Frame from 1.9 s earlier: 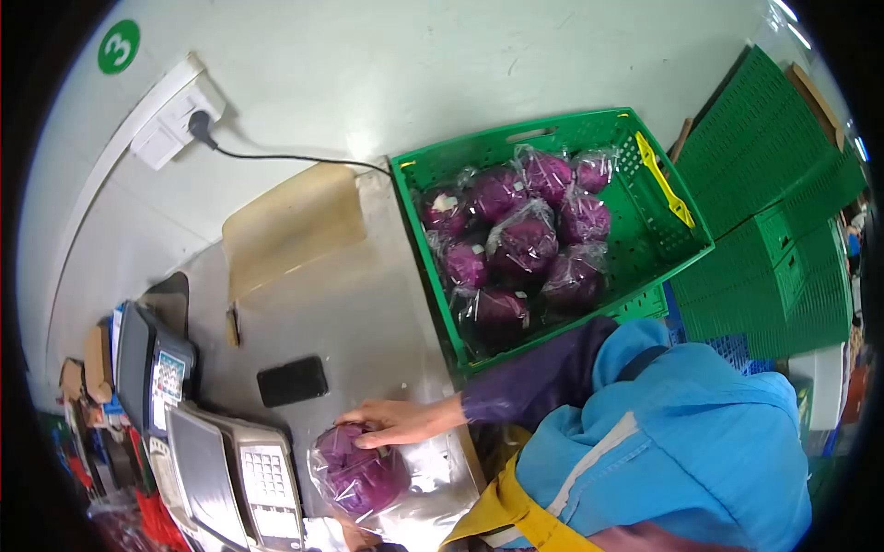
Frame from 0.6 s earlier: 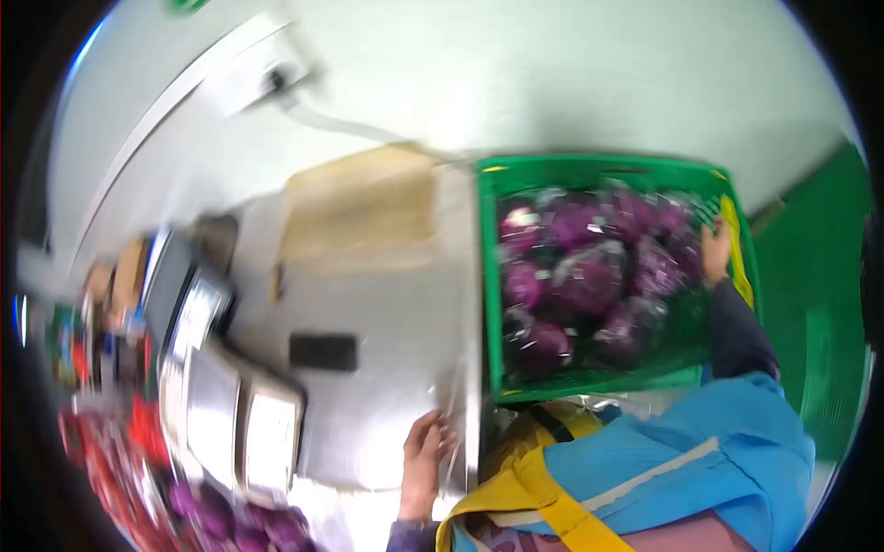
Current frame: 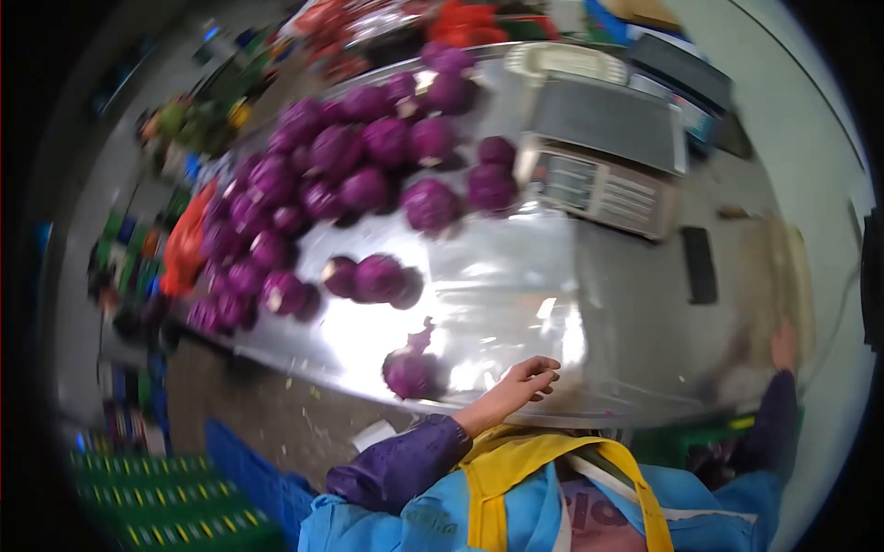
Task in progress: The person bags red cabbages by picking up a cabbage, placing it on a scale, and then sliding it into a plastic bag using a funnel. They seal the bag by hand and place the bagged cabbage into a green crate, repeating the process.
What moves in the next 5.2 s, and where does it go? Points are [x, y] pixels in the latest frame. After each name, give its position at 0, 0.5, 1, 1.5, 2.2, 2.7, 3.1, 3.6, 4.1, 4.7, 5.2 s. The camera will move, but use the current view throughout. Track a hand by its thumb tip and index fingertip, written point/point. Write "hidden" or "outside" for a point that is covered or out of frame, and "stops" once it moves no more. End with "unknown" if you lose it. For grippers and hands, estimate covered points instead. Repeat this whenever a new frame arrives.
flexible tan plastic funnel sheet: [773, 297] [630, 245] [589, 303] [572, 301] [588, 282] [594, 304] [602, 308] [630, 316] [658, 373] [665, 391] [671, 388]
red cabbage: [285, 293] [285, 293] [291, 291] [276, 312] [559, 321] [626, 334] [631, 353] [616, 344] [669, 398] [666, 426] [670, 430]
clear plastic bag: hidden hidden hidden hidden hidden hidden hidden hidden [526, 291] [534, 299] [568, 326]
left hand: [551, 371]/[556, 366] [368, 318]/[360, 306] [284, 277]/[261, 288] [253, 321]/[271, 316] [532, 330]/[533, 277] [526, 270]/[505, 238] [538, 277]/[540, 280] [623, 342]/[599, 299] [652, 413]/[648, 395] [533, 369]/[544, 356] [552, 334]/[548, 333]
right hand: [777, 334]/[784, 316] [663, 377]/[662, 354] [642, 387]/[641, 356] [620, 349]/[615, 328] [598, 307]/[588, 289] [657, 323]/[683, 316] [672, 335]/[695, 341] [667, 320]/[655, 315] [657, 423]/[704, 363] [650, 450]/[703, 404] [645, 457]/[701, 417]

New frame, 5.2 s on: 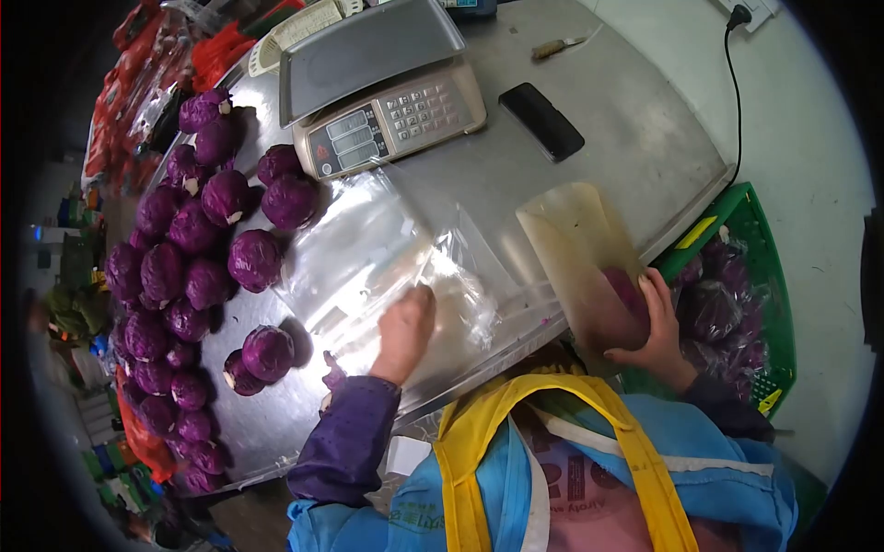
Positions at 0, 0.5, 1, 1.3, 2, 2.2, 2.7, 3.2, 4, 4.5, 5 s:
flexible tan plastic funnel sheet: [587, 269] [557, 288] [546, 278] [543, 283] [538, 269] [535, 265] [520, 272] [515, 286] [564, 168] [589, 130] [745, 98]
red cabbage: [617, 306] [604, 331] [593, 312] [572, 301] [585, 289] [575, 284] [529, 290] [516, 302] [519, 193] [475, 208] [486, 149]
clear plastic bag: [435, 283] [474, 200] [462, 193] [444, 177] [468, 142] [455, 144] [434, 162] [474, 202] [481, 185] [501, 194] [508, 198]
left hand: [429, 299]/[425, 300] [479, 237]/[475, 231] [451, 233]/[448, 229] [486, 218]/[491, 205] [465, 225]/[434, 190] [475, 236]/[451, 216] [475, 269]/[466, 234] [480, 315]/[472, 283] [445, 183]/[465, 207] [537, 191]/[551, 204] [511, 276]/[516, 271]
right hand: [609, 350]/[642, 277] [602, 372]/[621, 313] [588, 346]/[595, 265] [568, 333]/[571, 256] [573, 325]/[587, 254] [565, 320]/[577, 250] [543, 215]/[542, 169] [561, 270]/[566, 264] [630, 236]/[617, 230] [653, 208]/[658, 188] [732, 110]/[746, 61]

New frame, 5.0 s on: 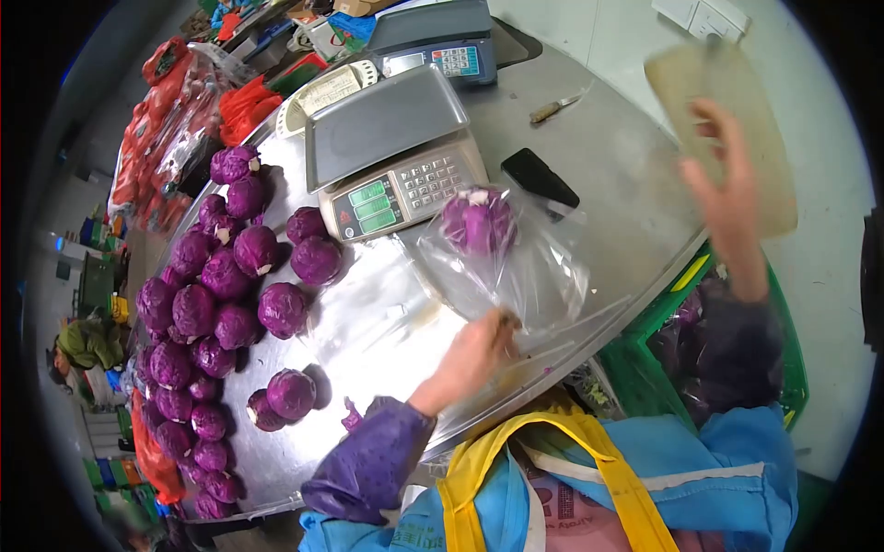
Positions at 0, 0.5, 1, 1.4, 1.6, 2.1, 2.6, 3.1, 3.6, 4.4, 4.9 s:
flexible tan plastic funnel sheet: [718, 135] [620, 210] stops
red cabbage: [478, 224] [466, 261] [462, 269] [462, 269] [462, 269] [462, 269] [461, 272] [466, 276] [466, 276] [500, 318] [524, 344]
clear plastic bag: [500, 262] [488, 292] [495, 304] [479, 303] [479, 303] [479, 303] [482, 303] [490, 312] [482, 308] [496, 295] [528, 341]
left hand: [507, 328]/[512, 324] [490, 385]/[503, 390] [481, 384]/[501, 386] [426, 371]/[411, 331] [456, 360]/[474, 334] [449, 354]/[438, 335] [459, 352]/[463, 355] [414, 357]/[404, 341] [431, 364]/[429, 349] [397, 311]/[408, 317] [463, 364]/[474, 367]
right hand: [687, 159]/[697, 107] [492, 332]/[490, 315] [550, 415]/[556, 408] [604, 357]/[587, 327] [548, 329]/[522, 322] [543, 317]/[546, 310] [524, 301]/[531, 312] [569, 279]/[564, 264] [540, 309]/[537, 304] [586, 259]/[583, 273] [570, 292]/[580, 311]

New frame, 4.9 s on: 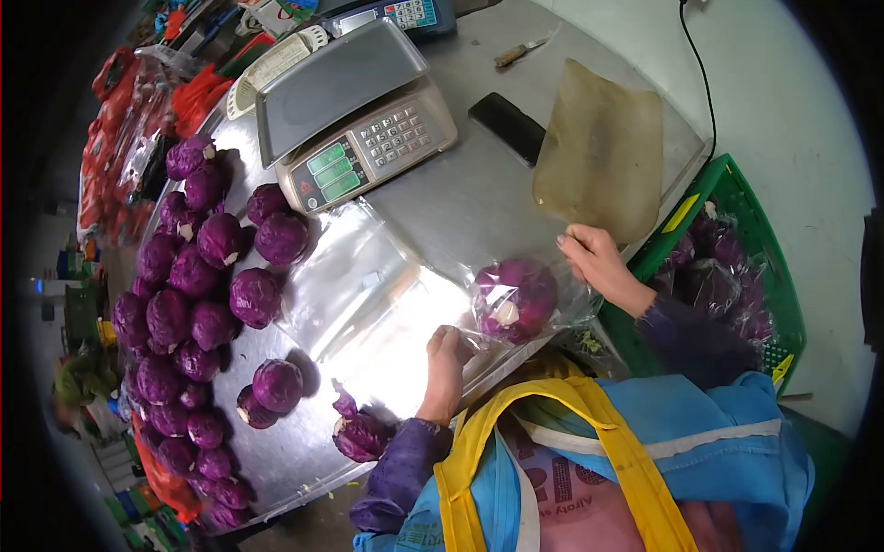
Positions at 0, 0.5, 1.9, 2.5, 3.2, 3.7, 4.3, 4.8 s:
flexible tan plastic funnel sheet: [601, 152] [601, 152] [601, 152] [601, 152] [499, 228] [477, 264] stops
red cabbage: [514, 299] [514, 297] [699, 385] hidden hidden hidden hidden hidden
clear plastic bag: [518, 297] [520, 299] [695, 386] hidden hidden hidden hidden hidden
red cabbage: [256, 297] [256, 297] [256, 297] [256, 297] [256, 297] [251, 294] [250, 158] [302, 105]
left hand: [450, 328]/[463, 330] [508, 309]/[492, 266] [640, 302]/[638, 288] [531, 322]/[524, 302] [243, 375]/[228, 372] [253, 297]/[218, 296] [247, 157]/[214, 156] [314, 109]/[273, 85]
right hand: [560, 239]/[572, 259] [543, 258]/[544, 250] [704, 397]/[701, 398] [664, 158]/[679, 135] [558, 270]/[541, 275] [546, 310]/[539, 314] [590, 275]/[585, 272] [616, 250]/[612, 240]

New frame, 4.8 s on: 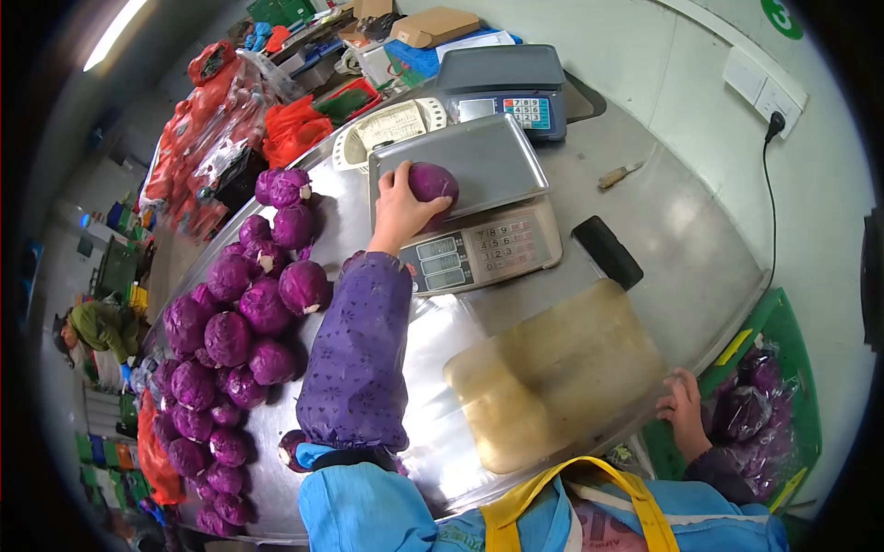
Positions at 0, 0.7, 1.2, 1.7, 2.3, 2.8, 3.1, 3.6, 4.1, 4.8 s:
flexible tan plastic funnel sheet: [555, 375] [555, 375] [553, 377] [549, 383] [562, 388] [606, 407] [596, 418] [599, 418] [602, 433] [598, 418]
red cabbage: [428, 192] [427, 189] [479, 270] [557, 381] [560, 376] [608, 400] [608, 425] [617, 428] [616, 443] [605, 412]
clear plastic bag: hidden hidden hidden hidden hidden hidden [453, 410] [477, 418] [542, 345] [542, 346]
left hand: [443, 203]/[403, 161] [447, 199]/[396, 156] [493, 292]/[445, 236] [547, 404]/[514, 360] [530, 384]/[517, 372] [615, 418]/[592, 403] [591, 453]/[586, 433] [448, 422]/[448, 418] [541, 385]/[543, 380] [537, 396]/[505, 373]
right hand: [676, 382]/[674, 371] [673, 347]/[676, 333] [641, 346]/[642, 328] [634, 352]/[627, 335] [581, 363]/[578, 331] [622, 421]/[621, 345] [620, 456]/[622, 384] [624, 463]/[636, 394] [627, 479]/[639, 429] [607, 442]/[626, 376]

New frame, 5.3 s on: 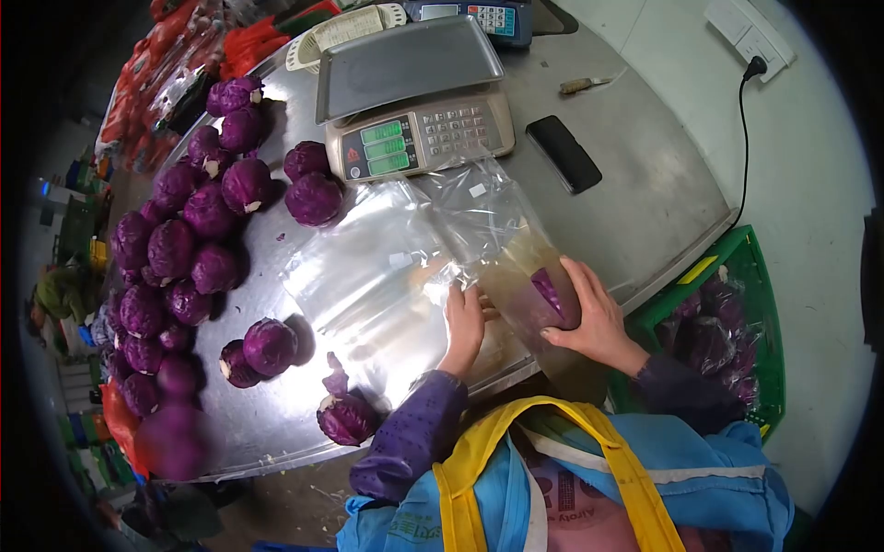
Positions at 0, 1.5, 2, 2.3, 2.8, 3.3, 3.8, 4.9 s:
flexible tan plastic funnel sheet: hidden [523, 333] [529, 300] [571, 237] [687, 155] [669, 212] stops
red cabbage: hidden [518, 325] [519, 271] [549, 249] [516, 232] [509, 212] stops
clear plastic bag: [483, 232] [495, 249] [512, 266] [524, 260] [562, 226] [532, 262] [520, 270] [517, 266]
left hand: [475, 282]/[471, 274] [467, 331]/[465, 332] [482, 323]/[488, 336] [495, 232]/[509, 257] [535, 136]/[550, 161] [493, 347]/[501, 348] [475, 355]/[496, 362] [469, 312]/[472, 297]

